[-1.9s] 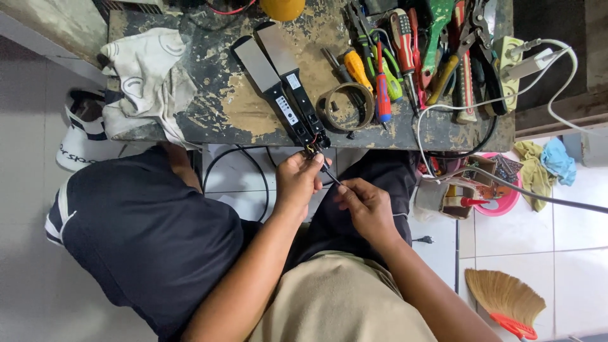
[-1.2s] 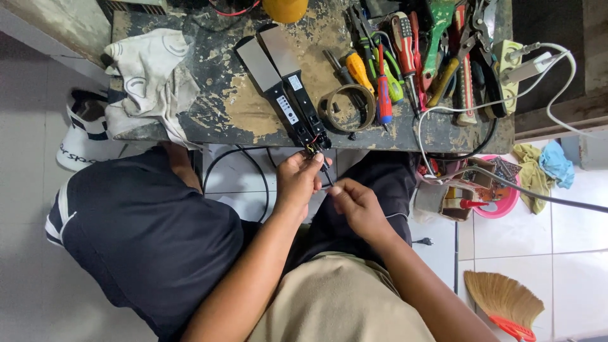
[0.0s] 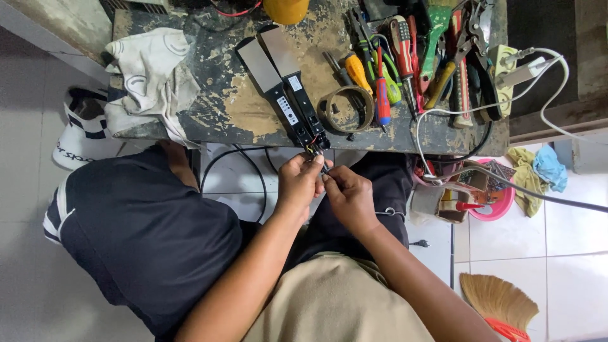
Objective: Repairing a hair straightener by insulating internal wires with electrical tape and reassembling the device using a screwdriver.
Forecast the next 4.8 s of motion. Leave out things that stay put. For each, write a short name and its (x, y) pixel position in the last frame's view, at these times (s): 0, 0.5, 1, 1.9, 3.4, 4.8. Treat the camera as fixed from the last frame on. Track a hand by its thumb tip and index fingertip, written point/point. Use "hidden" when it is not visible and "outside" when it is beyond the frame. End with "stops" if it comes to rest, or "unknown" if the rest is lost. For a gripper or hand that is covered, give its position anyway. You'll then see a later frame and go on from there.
brown tape roll: (346, 109) (346, 109) (346, 109) (346, 109) (346, 109) (418, 77)
right hand: (328, 179)/(325, 179) (330, 184)/(328, 185) (332, 187)/(330, 190) (328, 180)/(328, 176) (351, 154)/(356, 147) (418, 99)/(415, 90)

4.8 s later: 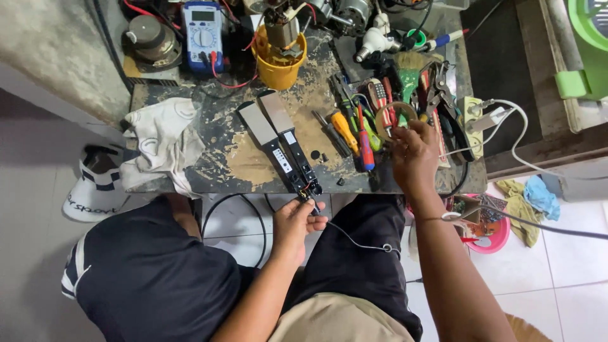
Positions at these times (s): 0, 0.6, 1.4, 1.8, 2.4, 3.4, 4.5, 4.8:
red and blue screwdriver: (365, 147) (369, 143) (393, 172) (371, 176) (371, 179) (379, 167) (322, 185) (310, 187)
left hand: (312, 202)/(314, 202) (310, 202)/(316, 199) (307, 195)/(302, 194) stops
right hand: (398, 140)/(395, 133) (361, 162)/(376, 158) (400, 184)/(405, 176) (378, 188)/(384, 179) (386, 190)/(392, 179) (399, 173)/(406, 162) (343, 182)/(349, 170) (330, 181)/(335, 172)

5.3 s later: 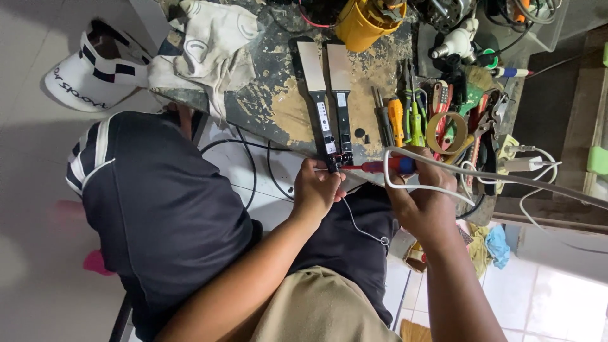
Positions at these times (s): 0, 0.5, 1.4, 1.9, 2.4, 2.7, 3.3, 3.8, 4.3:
black hair straightener: (332, 106) (330, 107) (334, 107) (332, 107) (330, 110) (333, 112) (329, 112) (320, 113) (324, 109)
red and blue screwdriver: (382, 166) (365, 159) (357, 161) (358, 162) hidden hidden hidden hidden (363, 163)
left hand: (336, 176)/(327, 169) (336, 176)/(327, 169) (337, 175)/(328, 168) (338, 175)/(328, 168) (337, 175)/(325, 169) (339, 179)/(328, 172) (345, 179)/(343, 169) (331, 181)/(319, 171) (334, 176)/(321, 169)
right hand: (389, 171)/(392, 158) (379, 152)/(388, 156) (367, 156)/(370, 154) (364, 156)/(372, 153) (357, 165)/(375, 159) (354, 160)/(368, 155) (347, 161)/(351, 152) (365, 168)/(361, 157) (363, 164)/(369, 158)

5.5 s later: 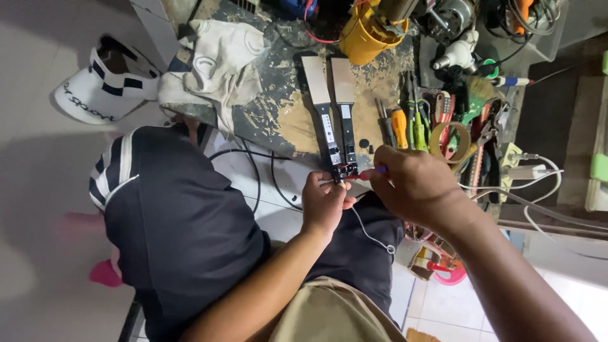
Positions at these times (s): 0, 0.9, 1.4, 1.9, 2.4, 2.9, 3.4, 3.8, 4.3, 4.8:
red and blue screwdriver: (371, 174) (370, 173) (476, 149) (447, 167) (438, 169) stops
left hand: (342, 186)/(332, 178) (340, 185)/(330, 178) (344, 190)/(333, 181) (332, 184)/(325, 183) (334, 174)/(327, 178) (338, 177)/(324, 171) (333, 171)/(319, 166) stops
right hand: (371, 173)/(381, 176) (373, 178)/(382, 177) (471, 148)/(472, 142) (438, 180)/(458, 176) (433, 180)/(455, 176) (417, 185)/(428, 178) (351, 168)/(355, 160) (356, 156)/(360, 154) (349, 145)/(348, 139) (345, 151)/(343, 139)

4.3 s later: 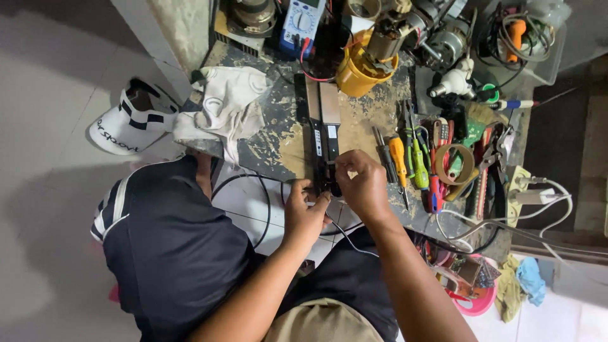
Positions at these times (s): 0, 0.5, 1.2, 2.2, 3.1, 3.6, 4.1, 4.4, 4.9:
black hair straightener: (325, 137) (324, 137) (327, 139) (329, 140) (333, 143) stops
left hand: (327, 196)/(314, 187) (327, 195)/(312, 186) (335, 202)/(323, 187) (341, 202)/(323, 180) (338, 186)/(330, 179) (339, 185)/(329, 179) (336, 183)/(329, 181) (334, 181)/(332, 178) (328, 183)/(330, 179)
right hand: (340, 167)/(339, 161) (338, 173)/(335, 161) (340, 176)/(339, 174) (340, 184)/(348, 174) (355, 185)/(357, 172) stops

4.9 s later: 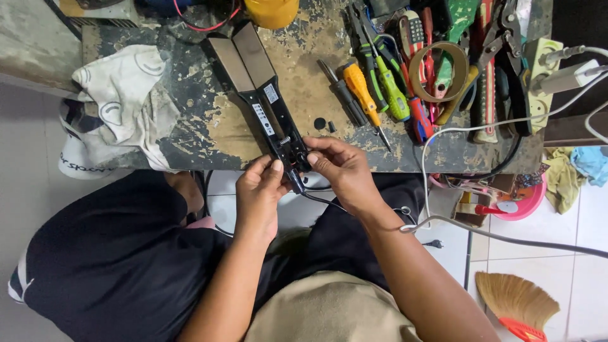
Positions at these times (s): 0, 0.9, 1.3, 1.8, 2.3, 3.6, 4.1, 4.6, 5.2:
black hair straightener: (266, 106) (267, 111) (267, 112) (264, 111) (264, 110) (255, 114) (254, 119) (252, 137) (255, 132)
left hand: (277, 163)/(282, 154) (289, 164)/(281, 161) (288, 163)/(282, 161) (284, 164)/(278, 159) (282, 164)/(278, 160) (287, 162)/(278, 163) (283, 158)/(287, 166) (265, 143)/(284, 134) (287, 145)/(289, 135)
right hand: (308, 156)/(307, 138) (306, 162)/(305, 142) (297, 168)/(301, 144) (301, 172)/(302, 147) (302, 170)/(305, 143) (284, 196)/(293, 146) (298, 188)/(309, 151) (301, 207)/(316, 170) (297, 205)/(312, 184)

